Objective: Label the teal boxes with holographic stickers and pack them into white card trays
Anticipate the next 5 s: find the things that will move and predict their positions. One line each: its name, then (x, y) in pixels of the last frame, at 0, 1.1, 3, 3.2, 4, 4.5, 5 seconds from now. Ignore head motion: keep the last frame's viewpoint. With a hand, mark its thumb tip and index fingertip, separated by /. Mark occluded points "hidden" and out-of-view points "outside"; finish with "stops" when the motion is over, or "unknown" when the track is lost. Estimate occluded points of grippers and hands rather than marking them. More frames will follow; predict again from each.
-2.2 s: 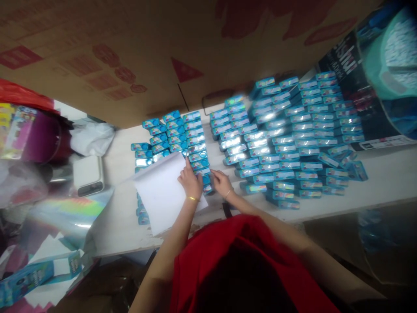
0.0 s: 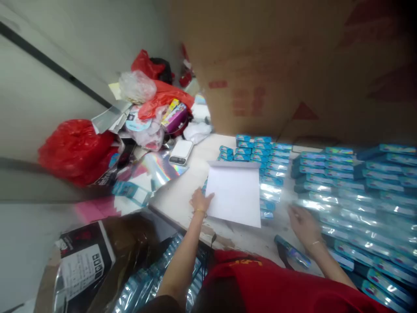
white backing sheet: (235, 194) (168, 302) hidden hidden hidden hidden hidden
holographic sticker sheet: (167, 169) (167, 169) (169, 169) (168, 168) (183, 186) (182, 200) (260, 237)
left hand: (212, 193)/(200, 186) outside (171, 184)/(173, 186) (169, 183)/(172, 185) (188, 211)/(193, 210) (171, 167)/(173, 154) (198, 207)/(206, 209)
right hand: (289, 211)/(285, 207) (312, 285)/(300, 264) unknown

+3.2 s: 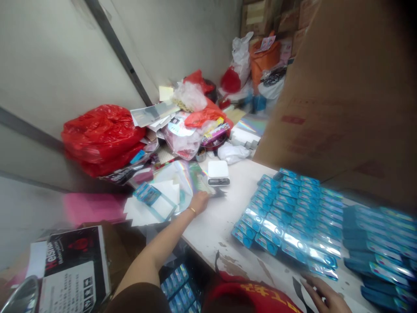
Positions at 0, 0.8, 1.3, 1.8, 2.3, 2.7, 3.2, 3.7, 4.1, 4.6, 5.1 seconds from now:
holographic sticker sheet: (203, 180) (253, 209) (303, 240) outside outside hidden hidden outside (286, 268) (286, 246) (282, 233)
left hand: (207, 198)/(208, 201) (270, 245)/(275, 245) (280, 187)/(276, 173) (274, 241)/(267, 245) outside unknown

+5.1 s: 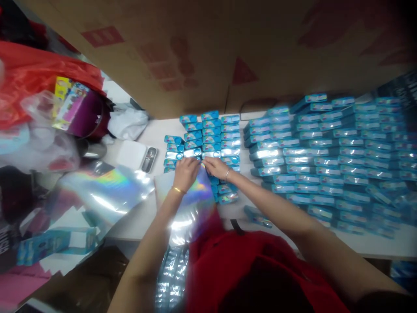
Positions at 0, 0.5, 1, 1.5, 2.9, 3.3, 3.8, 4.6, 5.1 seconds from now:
holographic sticker sheet: (186, 204) (187, 204) (186, 196) (185, 197) (185, 197) (189, 202) (188, 204) (184, 203) (184, 203)
holographic sticker strip: hidden hidden (203, 186) (229, 173) (232, 169) hidden hidden hidden hidden
holographic sticker strip: hidden hidden hidden hidden hidden hidden hidden (225, 190) (234, 187)
left hand: (200, 166)/(200, 161) (203, 170)/(204, 166) (200, 188)/(198, 189) (223, 171)/(217, 174) (224, 156)/(217, 153) (198, 173)/(196, 173) (201, 176)/(202, 174) (217, 190)/(211, 193) (225, 187)/(225, 190)
right hand: (203, 162)/(208, 169) (204, 161)/(208, 168) (205, 161)/(204, 166) (239, 168)/(238, 172) (244, 163)/(240, 165) (208, 169)/(206, 164) (203, 171)/(205, 175) (235, 190)/(231, 194) (244, 185)/(244, 189)

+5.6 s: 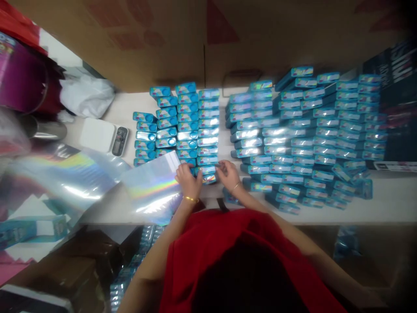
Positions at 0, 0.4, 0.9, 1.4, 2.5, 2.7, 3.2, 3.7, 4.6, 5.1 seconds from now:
holographic sticker sheet: (154, 187) (154, 187) (154, 187) (154, 187) (167, 189) (168, 188) (163, 182) (163, 182) (163, 182) (166, 188)
row of teal boxes: (208, 134) (207, 138) (207, 138) (225, 136) (220, 132) stops
holographic sticker strip: (208, 170) (208, 161) hidden hidden hidden hidden hidden hidden hidden hidden
holographic sticker strip: hidden hidden hidden hidden hidden (172, 172) (171, 139) (185, 90) stops
left hand: (201, 170)/(195, 166) (209, 185)/(207, 167) (213, 177)/(215, 156) (233, 174)/(236, 153) (169, 162)/(173, 158) (170, 174)/(171, 173) (159, 138)/(156, 143) (175, 89)/(175, 92) (179, 88)/(167, 79) (161, 159)/(161, 159)
right hand: (219, 168)/(217, 167) (220, 165)/(214, 157) (197, 110)/(196, 95) (213, 108)/(212, 94) (175, 149)/(180, 153) (176, 151)/(179, 153) (178, 139)/(178, 143) (195, 85)/(196, 92) (198, 91)/(194, 93) (166, 154)/(168, 154)

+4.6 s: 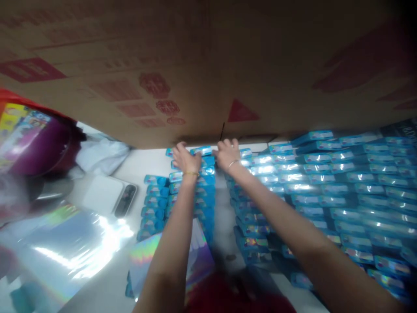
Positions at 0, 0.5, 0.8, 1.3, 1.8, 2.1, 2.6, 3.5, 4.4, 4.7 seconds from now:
holographic sticker sheet: (172, 264) (178, 276) (179, 275) (176, 275) (173, 264) (173, 264) (173, 264) (178, 276) (174, 270) (174, 270)
holographic sticker strip: hidden hidden hidden (179, 268) (201, 193) (209, 160) (207, 160) stops
holographic sticker strip: hidden hidden hidden hidden hidden hidden hidden hidden (207, 191) (211, 170)
left hand: (199, 152)/(187, 145) (175, 238)/(174, 235) (175, 234)/(180, 229) (172, 278)/(169, 279) (190, 196)/(188, 200) (200, 162)/(200, 166) (202, 161)/(195, 157) (174, 240)/(177, 234) (196, 195)/(194, 198) (203, 169)/(202, 172)
right hand: (218, 153)/(213, 153) (182, 232)/(184, 228) (184, 225)/(186, 226) (184, 226)/(181, 225) (211, 192)/(212, 199) (219, 159)/(220, 164) (218, 163)/(215, 160) (190, 244)/(180, 234) (217, 192)/(218, 197) (221, 167)/(221, 171)

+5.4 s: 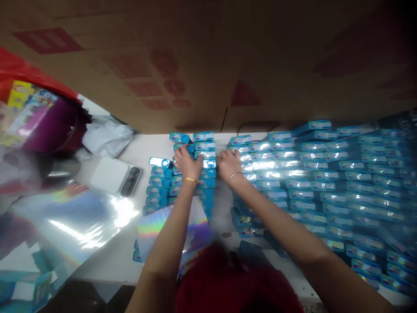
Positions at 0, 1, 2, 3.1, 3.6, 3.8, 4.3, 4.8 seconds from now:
holographic sticker sheet: (175, 237) (176, 252) (175, 244) (175, 244) (173, 254) (175, 254) (167, 259) (171, 252)
holographic sticker strip: hidden hidden (205, 181) (207, 165) stops
holographic sticker strip: hidden hidden hidden hidden hidden hidden (145, 241) (195, 196)
left hand: (200, 155)/(190, 147) (168, 218)/(172, 215) (192, 184)/(190, 187) (187, 185)/(190, 178) (160, 221)/(162, 219) (160, 222)/(165, 216) (138, 250)/(133, 253) (185, 198)/(181, 202)
right hand: (221, 162)/(217, 160) (179, 214)/(176, 206) (213, 180)/(215, 186) (215, 176)/(214, 177) (167, 216)/(168, 218) (168, 210)/(171, 214) (163, 221)/(160, 211) (205, 193)/(207, 197)

